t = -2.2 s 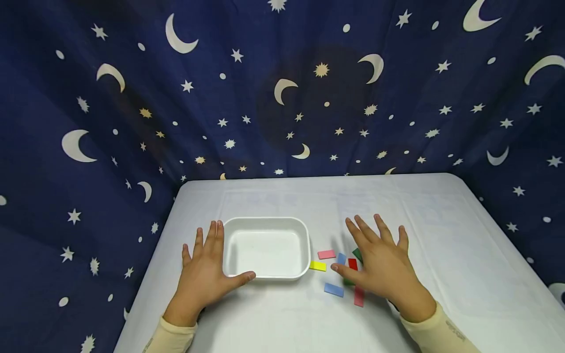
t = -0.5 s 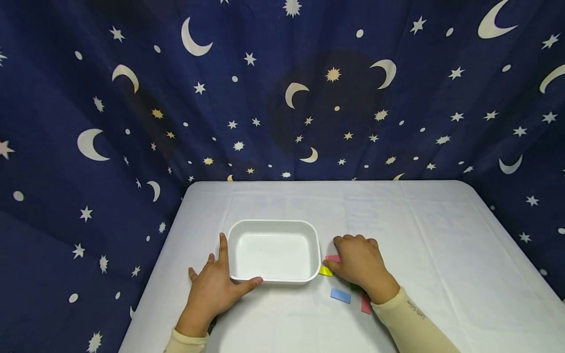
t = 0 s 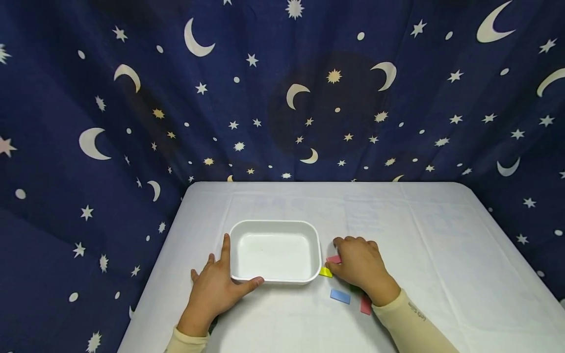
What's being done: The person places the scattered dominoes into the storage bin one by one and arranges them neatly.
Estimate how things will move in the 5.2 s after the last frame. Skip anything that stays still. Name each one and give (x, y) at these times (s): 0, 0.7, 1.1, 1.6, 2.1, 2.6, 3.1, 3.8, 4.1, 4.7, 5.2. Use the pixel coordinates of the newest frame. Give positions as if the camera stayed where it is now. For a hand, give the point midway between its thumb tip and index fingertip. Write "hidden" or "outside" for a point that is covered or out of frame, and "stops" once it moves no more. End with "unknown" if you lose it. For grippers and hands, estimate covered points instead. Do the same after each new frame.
pink domino: (334, 259) (334, 259) (336, 256) (330, 235) (308, 225) (264, 229) (243, 236) (242, 245) stops
right hand: (341, 257) (341, 257) (344, 254) (338, 234) (317, 223) (271, 226) (253, 236) (252, 244) stops

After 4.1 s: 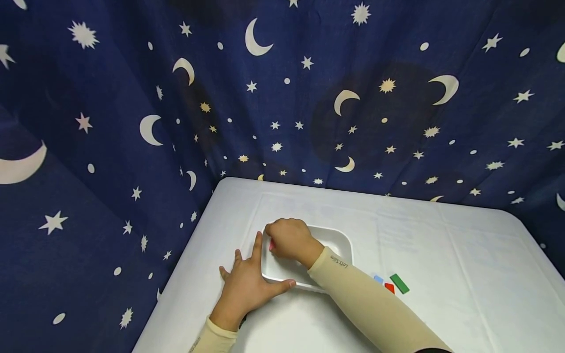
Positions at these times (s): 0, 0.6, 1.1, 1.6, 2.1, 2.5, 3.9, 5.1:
right hand: (282, 246) (282, 246) (282, 246) (282, 246) (283, 247) (290, 247) (352, 272) (379, 276)

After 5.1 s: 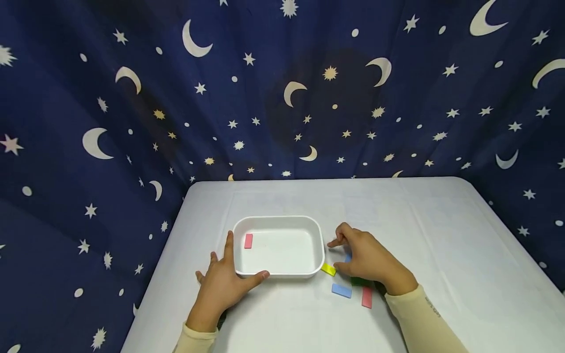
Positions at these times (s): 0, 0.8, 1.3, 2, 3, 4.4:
right hand: (344, 255) (347, 270) (343, 272) stops

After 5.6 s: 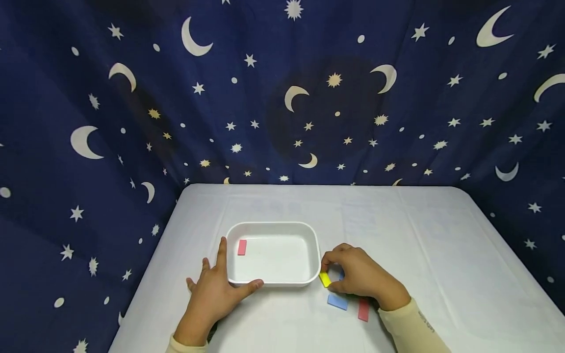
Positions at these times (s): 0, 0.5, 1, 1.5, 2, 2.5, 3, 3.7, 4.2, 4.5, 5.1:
yellow domino: (325, 279) (324, 280) (324, 279) (325, 280) (325, 279) (326, 275) (329, 256) (318, 229) (289, 228) (275, 231) (250, 237)
right hand: (336, 283) (336, 282) (335, 282) (335, 282) (336, 282) (337, 278) (340, 259) (328, 231) (298, 230) (285, 233) (260, 239)

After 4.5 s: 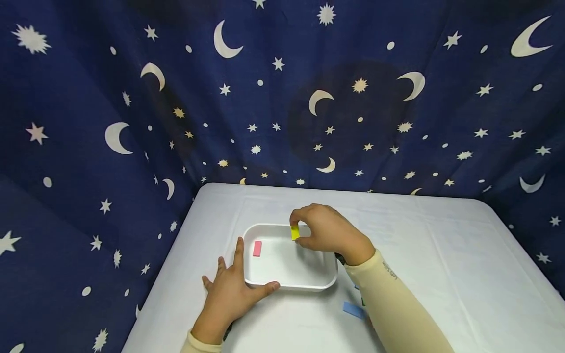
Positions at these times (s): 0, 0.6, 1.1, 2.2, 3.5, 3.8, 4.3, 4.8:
yellow domino: (295, 233) (269, 238) (265, 247) stops
right hand: (304, 236) (279, 241) (274, 249) (271, 248) (274, 253) (285, 251) (331, 248) (363, 259)

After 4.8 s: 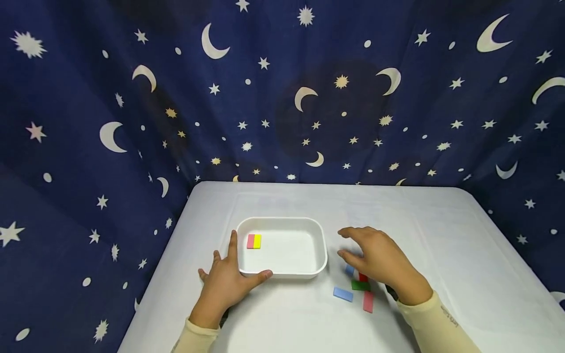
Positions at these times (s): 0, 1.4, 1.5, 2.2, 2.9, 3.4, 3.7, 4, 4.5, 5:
white rectangular storage bin: (282, 247) (282, 246) (282, 246) (282, 246) (282, 246) (282, 246) (282, 245) (282, 245) (287, 247) (296, 251)
right hand: (348, 245) (352, 261) (352, 261) (352, 261) (354, 262) (357, 265) stops

